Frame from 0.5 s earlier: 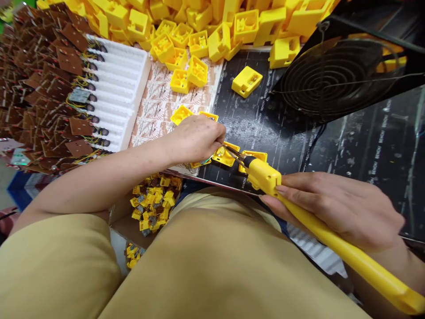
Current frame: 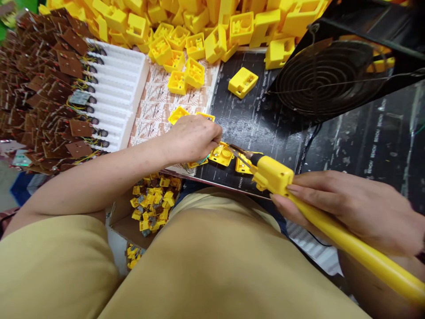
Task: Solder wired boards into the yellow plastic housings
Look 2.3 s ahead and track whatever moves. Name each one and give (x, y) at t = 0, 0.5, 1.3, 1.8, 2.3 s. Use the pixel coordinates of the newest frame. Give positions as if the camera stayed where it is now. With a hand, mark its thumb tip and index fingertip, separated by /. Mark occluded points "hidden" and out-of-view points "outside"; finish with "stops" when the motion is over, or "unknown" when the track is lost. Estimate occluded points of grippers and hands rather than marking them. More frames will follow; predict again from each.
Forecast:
yellow soldering gun: (275, 176) (279, 178) (282, 189) (287, 188) (292, 187)
left hand: (209, 142)/(210, 144) (203, 142)/(209, 142) (208, 149)/(209, 152) (210, 149)/(206, 154) (209, 147)/(209, 151)
right hand: (278, 194)/(281, 196) (286, 196)/(294, 200) (285, 208)/(294, 209) unknown

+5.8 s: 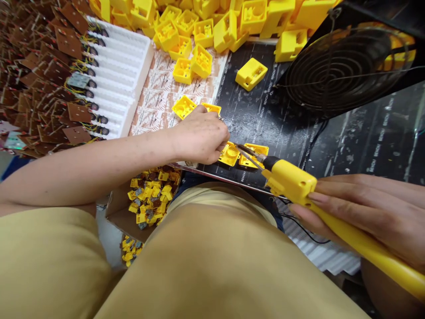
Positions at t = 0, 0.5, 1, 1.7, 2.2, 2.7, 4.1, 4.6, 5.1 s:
yellow soldering gun: (292, 182) (330, 137) (283, 127) (292, 129) (265, 122) (264, 128) hidden (260, 124) (256, 126)
yellow plastic housing: (211, 110) (211, 110) (211, 110) (211, 110) (233, 146) (238, 144) hidden (237, 144) (233, 145)
yellow plastic housing: (184, 108) (184, 108) (184, 108) (195, 151) (210, 143) stops
bunch of wired circuit boards: hidden (90, 162) (90, 162) (90, 162) (90, 162) hidden (93, 170) (70, 167) (38, 140)
left hand: (213, 148)/(210, 153) (219, 163)/(232, 148) (170, 164)/(171, 163) (192, 154)/(213, 153) (196, 159)/(203, 129) (98, 162)/(115, 156) (80, 170)/(86, 165) (63, 164)/(63, 165) (37, 140)/(30, 143)
right hand: (290, 206)/(300, 199) (282, 169)/(282, 162) (244, 163)/(251, 149) (253, 163)/(260, 147) (236, 156)/(237, 131) (237, 155)/(243, 136) unknown

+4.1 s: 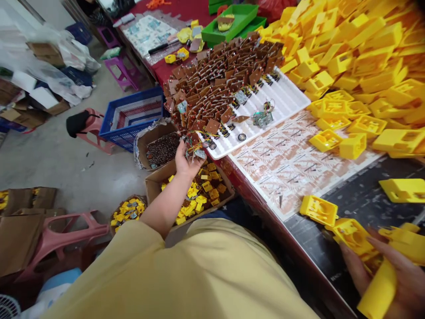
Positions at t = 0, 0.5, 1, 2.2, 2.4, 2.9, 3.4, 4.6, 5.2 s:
yellow soldering gun: hidden (414, 246) (413, 245) (413, 244) (411, 243) (415, 243) (411, 241) outside (424, 247)
bunch of wired circuit boards: (195, 148) (189, 136) (208, 114) (291, 140) stops
bunch of wired circuit boards: hidden hidden hidden hidden hidden (242, 124) (235, 116) (311, 138) (311, 138)
left hand: (182, 140)/(191, 140) (184, 130)/(182, 131) (200, 111)/(194, 110) (282, 99)/(288, 87) (253, 136)/(251, 114) (242, 136)/(244, 120) (245, 116)/(247, 106) (223, 121)/(217, 124) (201, 140)/(231, 130)

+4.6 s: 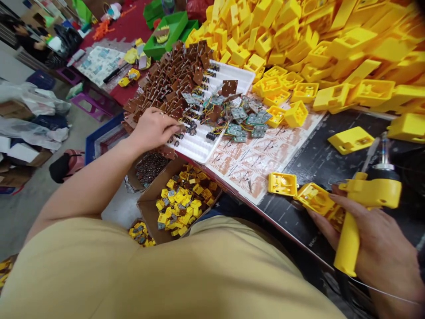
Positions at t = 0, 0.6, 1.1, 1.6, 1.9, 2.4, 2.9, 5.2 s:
yellow soldering gun: (372, 194) (368, 192) (365, 191) (362, 190) (361, 189) (417, 202) (304, 161) hidden
yellow plastic housing: (337, 215) (336, 212) (335, 212) (333, 211) (332, 210) (351, 220) (370, 228) (370, 228)
yellow plastic housing: (282, 184) (282, 184) (282, 184) (282, 184) (282, 184) (282, 184) (279, 182) (294, 195)
brown and green wired boards: hidden hidden hidden (175, 114) (257, 63) (272, 102) stops
left hand: (178, 131)/(177, 133) (164, 154)/(186, 137) (171, 151)/(177, 150) (179, 107)/(179, 95) (257, 77)/(257, 63) (269, 92)/(267, 68) (227, 129)/(221, 126) (285, 179)/(273, 182)
right hand: (312, 212)/(326, 196) (312, 211)/(327, 194) (312, 211)/(326, 192) (310, 208)/(322, 194) (310, 208)/(320, 194) (322, 214)/(348, 195) (275, 190)/(281, 179) unknown

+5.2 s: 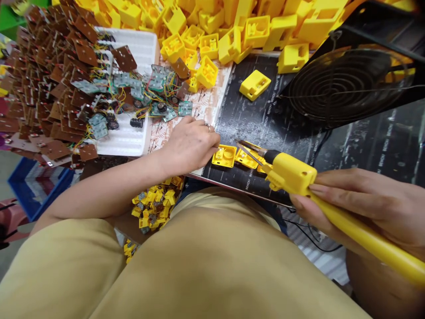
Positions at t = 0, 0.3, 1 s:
left hand: (214, 145)/(209, 151) (211, 149)/(211, 150) (212, 157)/(211, 159)

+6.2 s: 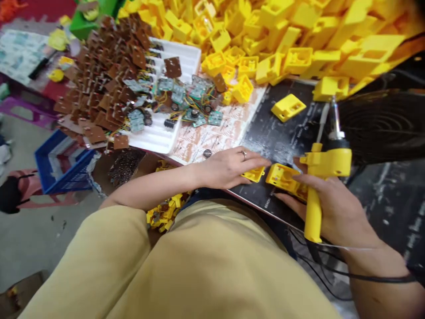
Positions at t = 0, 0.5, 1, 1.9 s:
yellow soldering gun: (327, 165) (283, 153) (290, 152) (295, 154)
yellow plastic housing: (282, 176) (253, 165) (255, 163) (256, 168)
brown and green wired board: hidden hidden (234, 60) (211, 163)
left hand: (247, 182)/(263, 165) (195, 124)/(195, 124) (231, 53)/(225, 71) (219, 164)/(207, 158)
right hand: (276, 190)/(289, 178) (251, 179)/(256, 167) (255, 174)/(262, 160) (254, 180)/(264, 164)

